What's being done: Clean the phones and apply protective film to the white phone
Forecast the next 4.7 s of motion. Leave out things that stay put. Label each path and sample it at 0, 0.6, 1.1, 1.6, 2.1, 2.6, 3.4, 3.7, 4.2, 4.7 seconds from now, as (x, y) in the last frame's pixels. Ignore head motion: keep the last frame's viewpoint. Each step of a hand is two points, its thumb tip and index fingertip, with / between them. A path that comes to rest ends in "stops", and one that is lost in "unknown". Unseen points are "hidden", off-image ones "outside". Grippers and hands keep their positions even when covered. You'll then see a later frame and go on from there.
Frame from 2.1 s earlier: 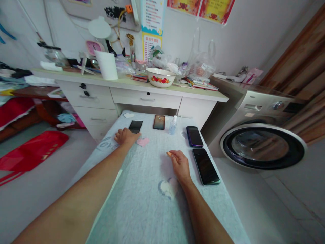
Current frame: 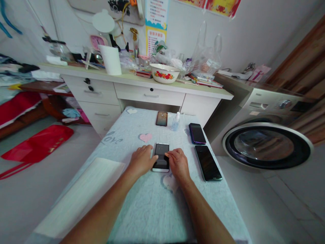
small orange cloth: (166, 155) (164, 159) (164, 158) (164, 146) (158, 155) (167, 146) (163, 145) (162, 144) hidden hidden
left hand: (156, 156)/(153, 151) (154, 147)/(158, 142) (155, 147)/(158, 142) (155, 147)/(158, 142) (154, 147)/(158, 142) (155, 147)/(158, 143) (154, 147)/(155, 138) (154, 148)/(156, 140) stops
right hand: (170, 155)/(166, 155) (168, 161)/(163, 160) (166, 157)/(162, 158) (165, 146)/(163, 147) (161, 155)/(157, 156) (169, 145)/(166, 146) (158, 144)/(156, 146) (163, 144)/(161, 145) (164, 143)/(162, 145) (158, 145)/(154, 145)

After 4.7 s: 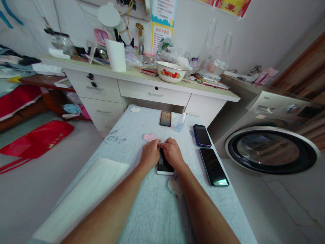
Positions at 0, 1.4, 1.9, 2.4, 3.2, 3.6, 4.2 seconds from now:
small orange cloth: hidden (160, 161) (161, 151) (166, 149) (173, 147) (167, 150) (161, 159)
right hand: (163, 146)/(158, 146) (161, 159)/(157, 163) (162, 151)/(160, 153) (163, 145)/(162, 147) (173, 146)/(170, 147) (169, 150)/(165, 150) (162, 160)/(159, 162)

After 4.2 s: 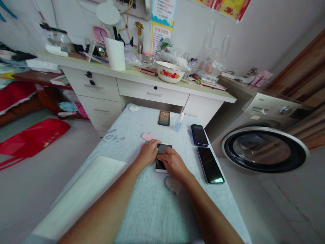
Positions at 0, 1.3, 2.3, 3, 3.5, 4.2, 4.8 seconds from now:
small orange cloth: (159, 158) (167, 156) (170, 171) (154, 170) (167, 156) (166, 175) (167, 159)
right hand: (161, 159)/(157, 161) (168, 157)/(164, 157) (172, 170)/(168, 174) (155, 169)/(153, 171) (168, 156)/(165, 157) (168, 173)/(164, 177) (169, 158)/(166, 159)

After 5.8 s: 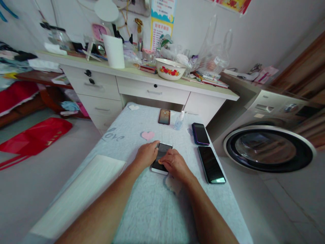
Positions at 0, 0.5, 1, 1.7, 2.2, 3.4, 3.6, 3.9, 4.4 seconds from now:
small orange cloth: (160, 162) (170, 149) hidden hidden (165, 149) (170, 156) (169, 157) (169, 163) (169, 163)
left hand: (156, 149)/(159, 143) (157, 149)/(159, 143) (157, 149)/(160, 143) (157, 149)/(158, 143) (157, 150)/(159, 145) (163, 176)/(160, 157) (162, 175)/(159, 155) (162, 173)/(159, 156) (164, 169)/(159, 156)
right hand: (162, 162)/(159, 162) (172, 149)/(169, 149) (170, 143)/(168, 145) (165, 143)/(163, 144) (166, 148)/(163, 149) (170, 156)/(168, 156) (170, 158)/(168, 158) (171, 163)/(168, 164) (176, 171)/(169, 165)

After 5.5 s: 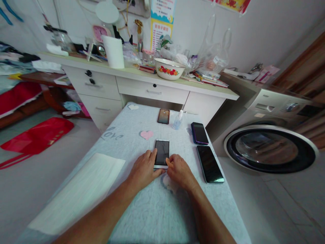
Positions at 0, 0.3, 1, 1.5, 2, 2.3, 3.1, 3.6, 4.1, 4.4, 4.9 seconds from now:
small orange cloth: (168, 161) (167, 161) (167, 161) (168, 161) (169, 162) (170, 162) (174, 177) (176, 178) (175, 177) (175, 175) (176, 173)
left hand: (162, 168)/(157, 151) (162, 168)/(156, 149) (163, 168)/(156, 148) (163, 168)/(157, 150) (165, 168)/(158, 150) (166, 168)/(158, 150) (162, 167)/(162, 153) (158, 166)/(159, 156) (159, 165)/(157, 167) (159, 166)/(159, 169) (154, 158)/(153, 158)

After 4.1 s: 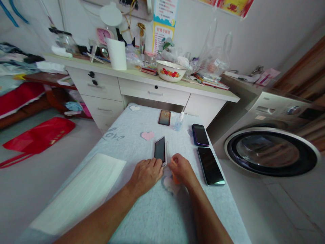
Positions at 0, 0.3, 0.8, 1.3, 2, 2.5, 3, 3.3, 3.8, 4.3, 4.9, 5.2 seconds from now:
white smartphone: (160, 150) (161, 152) (163, 153) (167, 148) (174, 146) (174, 147) (173, 147) (169, 149) (165, 155) (164, 158) stops
small orange cloth: (176, 178) (176, 176) (177, 175) (181, 171) (184, 166) (183, 167) (183, 168) (182, 170) (182, 180) (176, 166) (169, 156) (167, 161)
clear screen protector film: (159, 150) (160, 152) (160, 153) (160, 154) (162, 127) (165, 118) stops
left hand: (160, 167)/(158, 168) (160, 168)/(160, 170) (155, 159)/(154, 159) (151, 156)/(149, 158) (155, 130)/(153, 132) (159, 128)/(158, 127) (161, 124)/(161, 122) (159, 128)/(161, 126) (157, 155)/(156, 152) (156, 147)/(158, 144) (157, 145)/(161, 142) (157, 145)/(161, 143)
right hand: (171, 163)/(171, 162) (168, 160)/(170, 168) (170, 160)/(172, 166) (176, 155)/(178, 160) (182, 152)/(183, 157) (181, 152)/(182, 157) (180, 153)/(181, 159) (177, 155)/(180, 161) (173, 167)/(176, 172) (175, 155)/(175, 156) (170, 156)/(166, 155) (169, 161)/(165, 163)

